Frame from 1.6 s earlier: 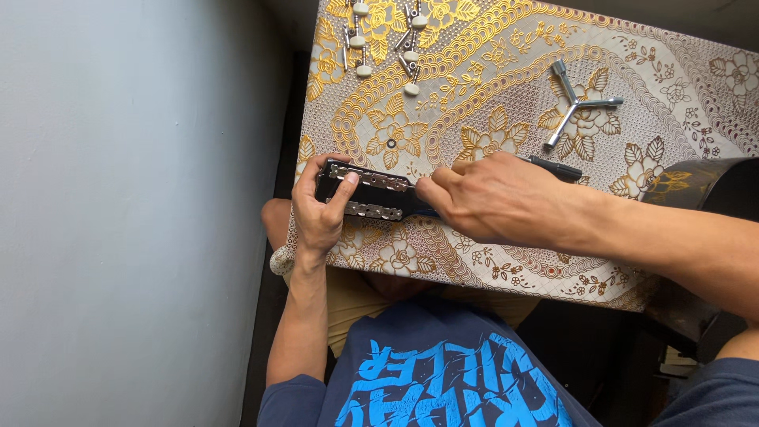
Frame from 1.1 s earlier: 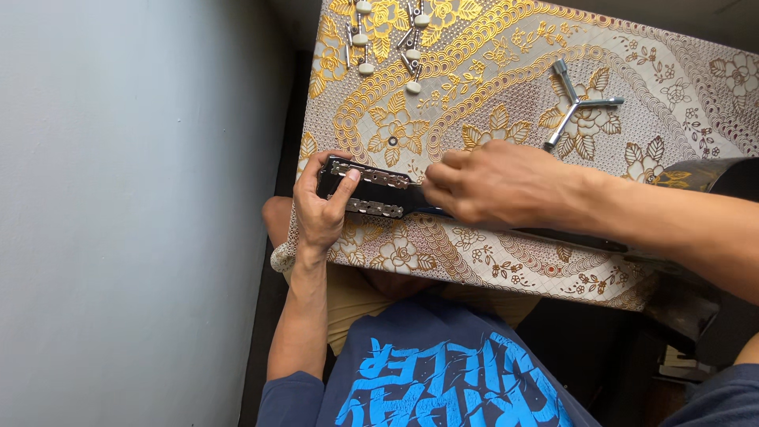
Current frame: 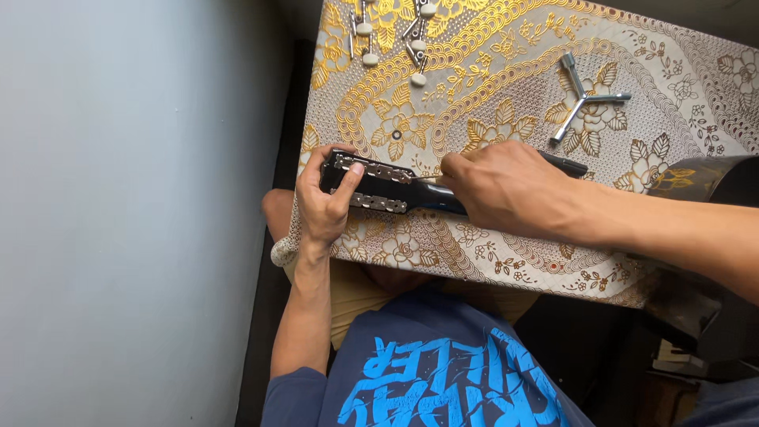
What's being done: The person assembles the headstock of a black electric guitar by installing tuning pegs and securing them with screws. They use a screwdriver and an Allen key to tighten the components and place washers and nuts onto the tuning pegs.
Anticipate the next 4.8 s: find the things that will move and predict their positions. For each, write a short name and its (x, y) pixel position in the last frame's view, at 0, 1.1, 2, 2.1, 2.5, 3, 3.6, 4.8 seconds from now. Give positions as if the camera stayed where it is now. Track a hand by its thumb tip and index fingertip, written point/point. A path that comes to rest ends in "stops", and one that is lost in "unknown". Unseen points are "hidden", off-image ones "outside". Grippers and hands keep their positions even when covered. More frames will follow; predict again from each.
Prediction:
left hand: (360, 165)/(352, 149) (359, 166)/(352, 151) (359, 169)/(353, 153) (361, 170)/(354, 153) (324, 187)/(323, 156) (330, 205)/(321, 156) (330, 203)/(321, 156) (335, 201)/(319, 157)
right hand: (454, 188)/(461, 183) (442, 185)/(448, 173) (459, 194)/(451, 193) (454, 192)/(452, 191) (468, 205)/(455, 196) (376, 210)/(367, 213) (358, 211)/(357, 210) (338, 219)/(349, 202)

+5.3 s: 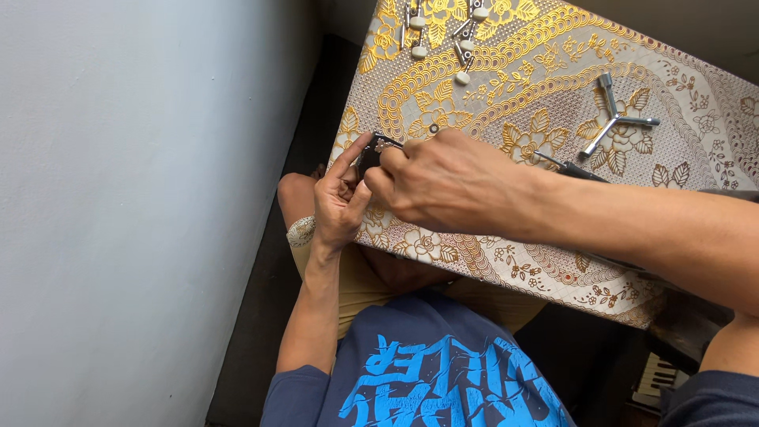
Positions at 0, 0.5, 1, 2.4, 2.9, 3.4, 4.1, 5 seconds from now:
left hand: (369, 182)/(362, 137) (364, 182)/(363, 138) (365, 183)/(361, 138) (365, 182)/(363, 137) (367, 184)/(366, 139) (365, 184)/(364, 140) (387, 195)/(369, 143) (391, 187)/(366, 135)
right hand: (398, 191)/(404, 178) (404, 196)/(405, 188) (407, 204)/(405, 194) (413, 183)/(415, 177) (414, 184)/(410, 172) (417, 186)/(412, 179) (438, 196)/(434, 190) (464, 207)/(457, 200)

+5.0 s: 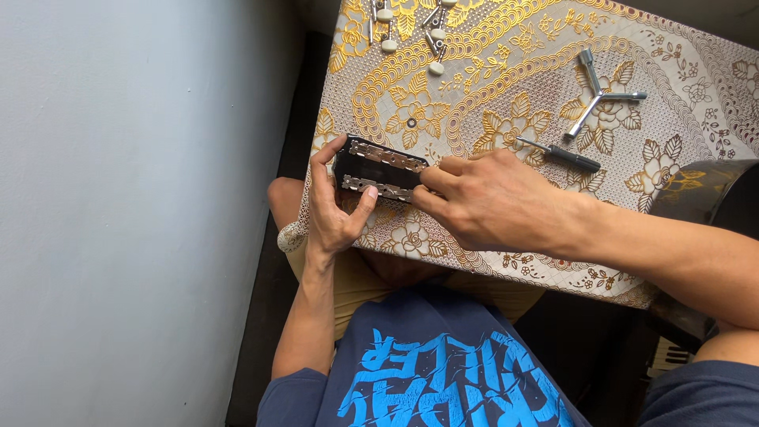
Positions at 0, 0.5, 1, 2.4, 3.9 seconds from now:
left hand: (370, 188)/(340, 137) (369, 186)/(339, 135) (379, 195)/(338, 137) (394, 195)/(349, 162) (394, 195)/(349, 162)
right hand: (439, 204)/(432, 197) (437, 208)/(430, 201) (426, 217)/(422, 213) (424, 214)/(427, 206) (433, 209)/(433, 205)

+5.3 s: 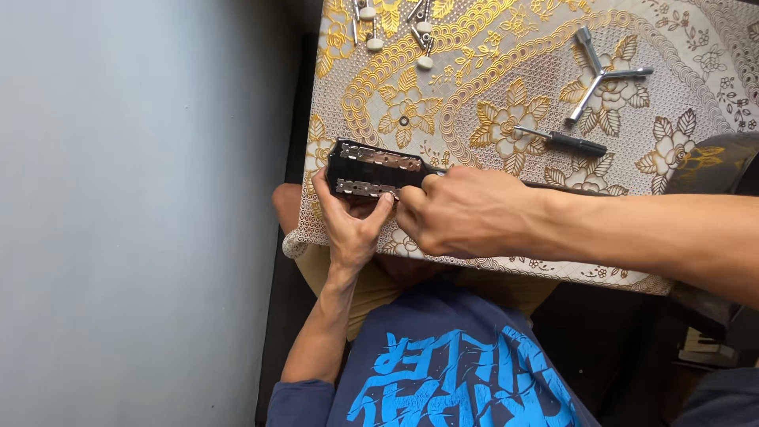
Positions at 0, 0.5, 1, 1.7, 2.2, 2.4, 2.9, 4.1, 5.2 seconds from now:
red-handled screwdriver: hidden (457, 194) (561, 99) (573, 111) (582, 120) stops
tuning peg with white knob: (375, 42) (375, 42) (375, 42) (375, 42) (376, 38) (386, 66) (371, 212) (356, 197) (357, 203)
left hand: (393, 196)/(346, 165) (391, 191)/(345, 161) (383, 191)/(345, 156) (336, 191)/(314, 166) (314, 192)/(307, 175) (309, 204)/(299, 194) (371, 218)/(364, 203) (358, 196)/(332, 184) (362, 189)/(328, 166)
right hand: (430, 219)/(427, 213) (436, 188)/(434, 181) (504, 106)/(505, 103) (412, 76)/(419, 62) (374, 47)/(387, 42) (383, 75)/(398, 68) (382, 228)/(383, 215) (357, 176)/(337, 142) (389, 44)/(392, 37)

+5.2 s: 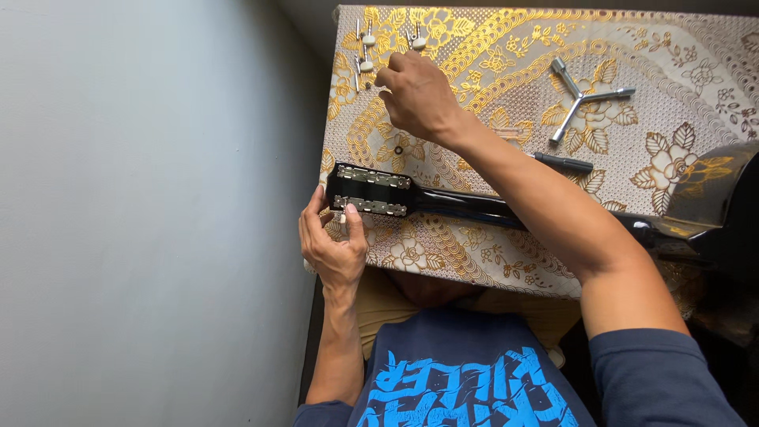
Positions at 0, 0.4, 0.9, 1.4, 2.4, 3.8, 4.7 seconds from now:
left hand: (347, 207)/(320, 189) (350, 209)/(319, 191) (351, 211)/(314, 194) (349, 210)/(314, 193) (352, 210)/(322, 194) (356, 251)/(351, 239) (343, 219)/(349, 217)
right hand: (380, 91)/(383, 85) (373, 82)/(370, 71) (359, 81)/(368, 90) (370, 59)/(361, 76) (455, 171)/(460, 169) (373, 247)/(368, 244) (371, 223)/(359, 198)

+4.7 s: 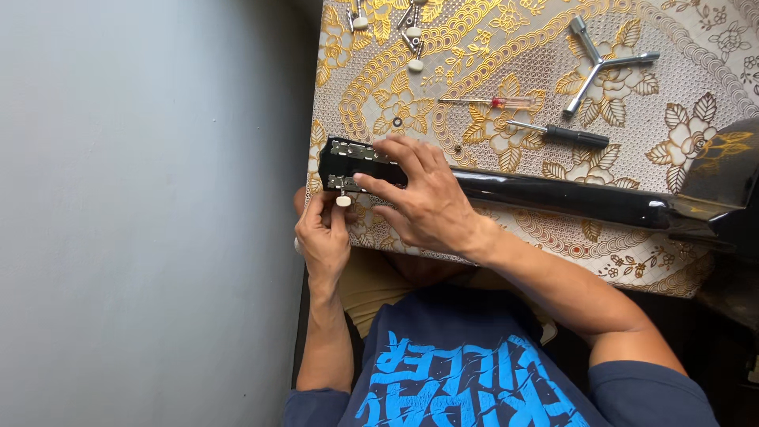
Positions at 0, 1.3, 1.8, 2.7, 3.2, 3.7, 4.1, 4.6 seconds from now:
small dark tuner gear: (458, 148) (458, 148) (458, 148) (458, 148) (458, 137) (459, 127) (452, 130) hidden
left hand: (339, 199)/(345, 196) (338, 195)/(342, 187) (354, 215)/(313, 167) (345, 186)/(304, 164) (343, 189)/(314, 170) (344, 186)/(313, 166) (343, 187)/(312, 168) (339, 189)/(309, 166)
right hand: (371, 204)/(358, 177) (360, 195)/(347, 189) (358, 194)/(344, 183) (466, 140)/(471, 141) (461, 151)/(466, 148) (469, 125)/(471, 125) (453, 136)/(457, 129) (351, 187)/(348, 180)

